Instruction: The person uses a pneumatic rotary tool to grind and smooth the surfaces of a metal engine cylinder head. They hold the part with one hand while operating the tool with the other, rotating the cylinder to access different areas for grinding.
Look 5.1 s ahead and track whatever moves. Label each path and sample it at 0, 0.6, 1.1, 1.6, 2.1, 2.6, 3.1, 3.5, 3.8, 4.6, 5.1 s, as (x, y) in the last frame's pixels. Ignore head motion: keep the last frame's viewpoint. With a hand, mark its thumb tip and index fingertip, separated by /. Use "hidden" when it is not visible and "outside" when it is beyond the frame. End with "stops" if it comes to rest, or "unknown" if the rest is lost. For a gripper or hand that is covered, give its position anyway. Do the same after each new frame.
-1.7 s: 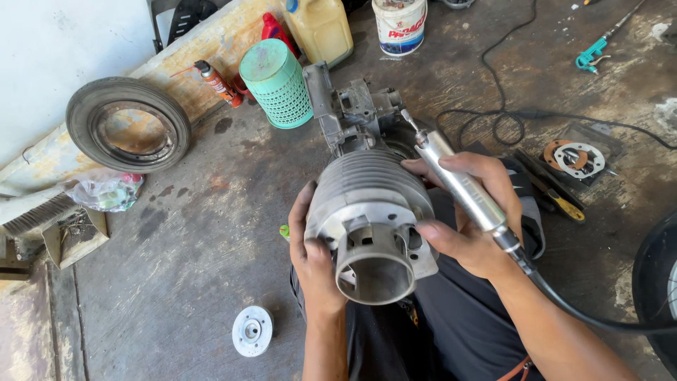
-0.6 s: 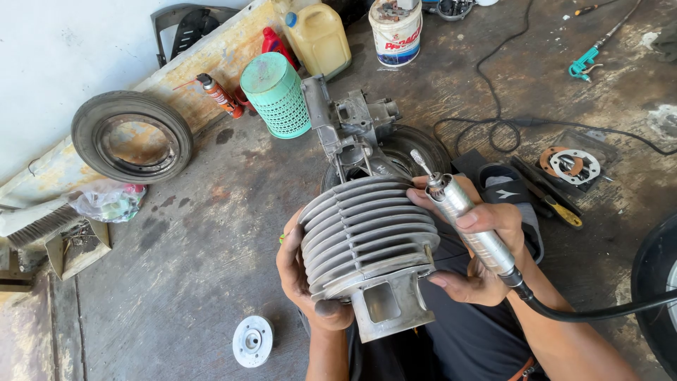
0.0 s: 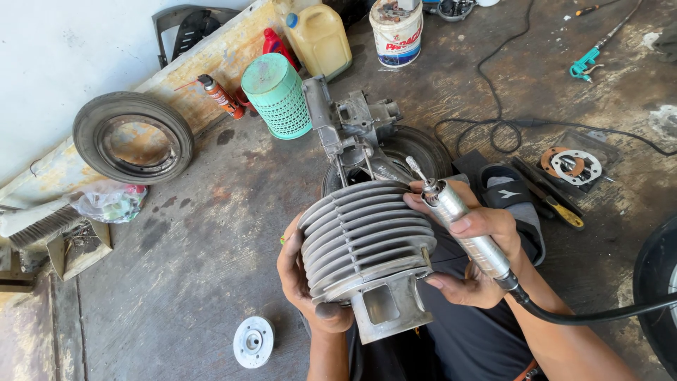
finned metal engine cylinder: (368, 254) (367, 257) (377, 248) (376, 246) (374, 244) (378, 225) (386, 223) (385, 226) (386, 230) (388, 233) (386, 225)
silver rotary grinder with black hose: (468, 230) (464, 233) (467, 215) (460, 213) (457, 211) (456, 207) (464, 204) (465, 214) (469, 250) (475, 260) (461, 193)
left hand: (329, 318)/(305, 230) (331, 316)/(305, 233) (360, 300)/(316, 232) (367, 293)/(321, 229) (362, 286)/(318, 226) (331, 261)/(326, 199) (307, 238)/(334, 188) (300, 222)/(342, 184) (299, 227)/(348, 186) (299, 239)/(350, 188) (341, 266)/(334, 192)
right hand: (431, 277)/(456, 229) (426, 279)/(452, 230) (437, 268)/(457, 213) (436, 263)/(450, 208) (432, 261)/(445, 205) (436, 258)/(439, 199) (439, 254)/(445, 189) (433, 261)/(445, 195) (421, 284)/(445, 226) (428, 295)/(456, 241) (444, 242)/(441, 176)

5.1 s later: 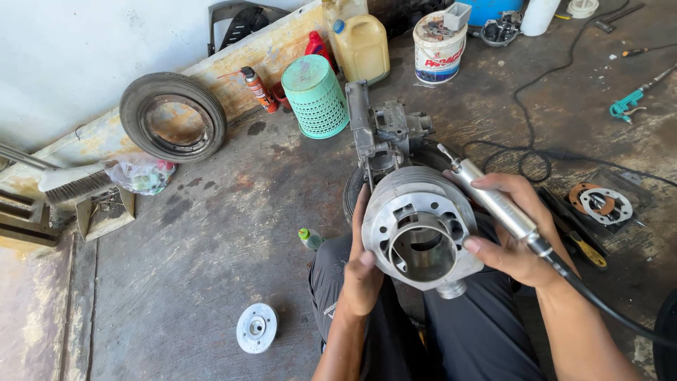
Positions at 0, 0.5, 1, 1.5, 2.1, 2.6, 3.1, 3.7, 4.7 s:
finned metal engine cylinder: (419, 226) (410, 222) (394, 228) (365, 223) (380, 238) (390, 236) (393, 239) (403, 248) (387, 215)
silver rotary grinder with black hose: (499, 205) (468, 182) (442, 182) (512, 248) (494, 339) (496, 337) (509, 348) (511, 352) (535, 328)
left hand: (372, 260)/(367, 188) (380, 254)/(353, 197) (380, 269)/(347, 206) (373, 268)/(318, 208) (391, 293)/(326, 226) (399, 290)/(328, 228) (402, 283)/(335, 229) (404, 300)/(346, 238) (390, 267)/(348, 193)
right hand: (475, 252)/(481, 187) (457, 226)/(449, 168) (435, 222)/(419, 171) (502, 259)/(493, 216) (471, 346)/(470, 309) (477, 346)/(474, 312) (496, 364)/(494, 324) (499, 367)/(494, 330) (533, 344)/(529, 304)

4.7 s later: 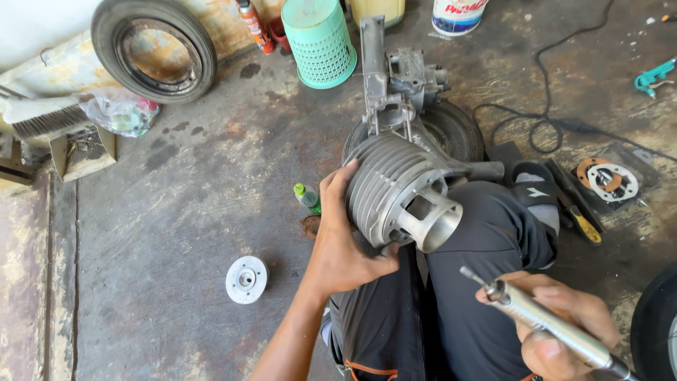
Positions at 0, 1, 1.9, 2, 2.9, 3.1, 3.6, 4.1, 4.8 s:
finned metal engine cylinder: (398, 190) (400, 204) (397, 244) (397, 244) (377, 243) (384, 248) (384, 251) (394, 270) (405, 274)
silver rotary grinder with black hose: (550, 326) (458, 162) (453, 198) (453, 198) (464, 220) (482, 237) (475, 254) (468, 225) (468, 206)
left hand: (394, 248)/(354, 162) (379, 228)/(358, 170) (372, 206)/(395, 202) (373, 205)/(397, 203) (376, 207)/(392, 194) (389, 218)/(392, 199) (384, 225)/(390, 193) (358, 324)/(399, 225) (387, 322)/(405, 224)
right hand: (547, 343)/(546, 299) (441, 165)/(448, 138) (431, 201)/(438, 177) (432, 200)/(439, 175) (439, 226)/(453, 200) (456, 240)/(472, 213) (449, 256)/(468, 231) (443, 231)/(462, 200) (445, 212)/(459, 181)

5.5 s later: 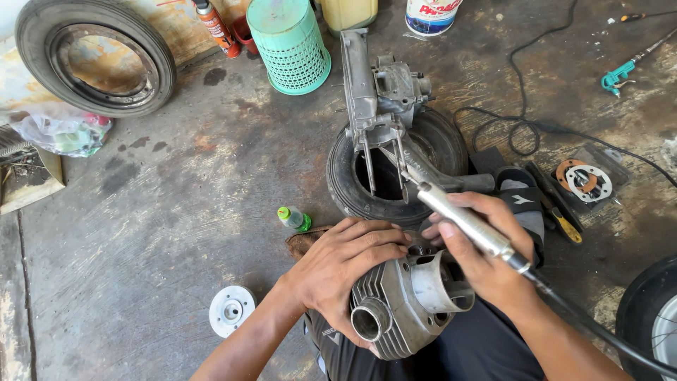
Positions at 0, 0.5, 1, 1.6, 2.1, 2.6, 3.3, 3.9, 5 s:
silver rotary grinder with black hose: (468, 223) (515, 219) (500, 232) (492, 231) (492, 231) (490, 231) (499, 233) (489, 228) (462, 239)
left hand: (382, 343)/(408, 251) (379, 347)/(402, 258) (374, 349)/(401, 260) (371, 346)/(397, 261) (371, 348)/(397, 261) (371, 345)/(397, 263) (370, 338)/(400, 268) (380, 369)/(386, 261) (399, 341)/(389, 286)
right hand: (442, 233)/(452, 199) (506, 216)/(491, 213) (481, 232)/(477, 227) (471, 231)/(468, 228) (470, 231)/(466, 227) (470, 233)/(466, 227) (482, 230)/(478, 228) (480, 221)/(475, 213) (441, 240)/(445, 216)

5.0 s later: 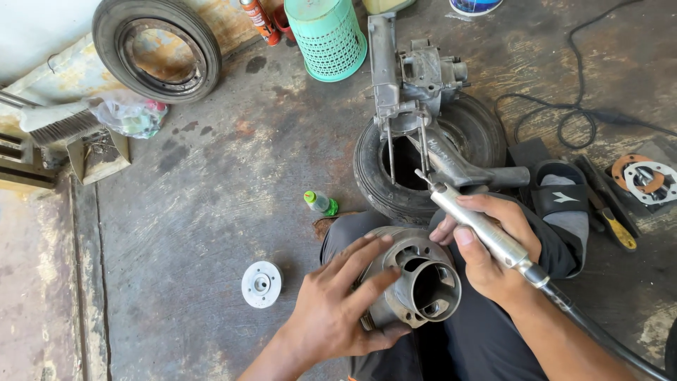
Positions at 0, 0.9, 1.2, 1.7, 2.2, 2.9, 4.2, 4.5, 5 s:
finned metal engine cylinder: (404, 279) (402, 277) (402, 277) (402, 269) (404, 252) (401, 252) (398, 260) (399, 268) (395, 281)
silver rotary grinder with black hose: (482, 230) (495, 235) (492, 236) (488, 232) (492, 216) (487, 227) (495, 234) (476, 236) (461, 235)
left hand: (407, 327)/(399, 272) (410, 327)/(391, 274) (411, 326)/(389, 274) (407, 311)/(388, 262) (392, 291)/(384, 226) (376, 291)/(378, 227) (377, 284)/(380, 231) (388, 304)/(383, 227) (378, 332)/(326, 261)
right hand: (459, 230)/(466, 204) (470, 235)/(479, 205) (468, 237)/(477, 208) (463, 233)/(473, 204) (466, 217)/(475, 187) (460, 232)/(469, 200) (467, 238)/(477, 207) (441, 237)/(458, 207) (429, 235)/(444, 206)

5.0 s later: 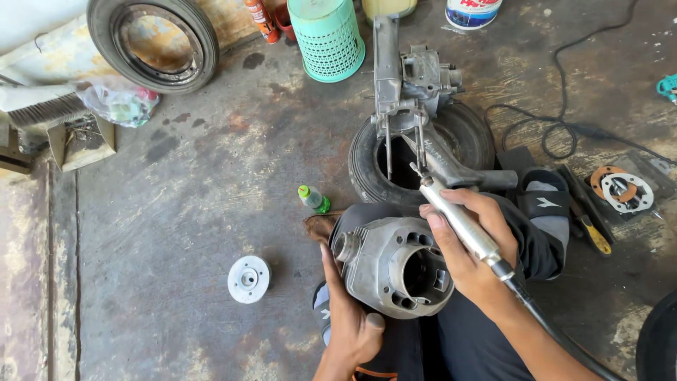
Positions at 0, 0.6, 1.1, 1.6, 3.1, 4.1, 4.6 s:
finned metal engine cylinder: (396, 267) (406, 240) (410, 233) (416, 227) (406, 213) (401, 207) (397, 207)
silver rotary grinder with black hose: (461, 223) (498, 224) (512, 180) (495, 176) (550, 295) (525, 300) (523, 298)
left hand: (379, 315)/(325, 249) (388, 195)/(396, 176) (441, 195)/(439, 178) (436, 317)/(428, 222) (430, 260)/(409, 212) (438, 255)/(408, 199) (438, 250)/(401, 198)
right hand: (431, 223)/(447, 195) (472, 209)/(487, 188) (491, 167)/(502, 153) (472, 166)/(479, 147) (538, 293)/(551, 271) (497, 301)/(505, 273) (492, 297)/(498, 265)

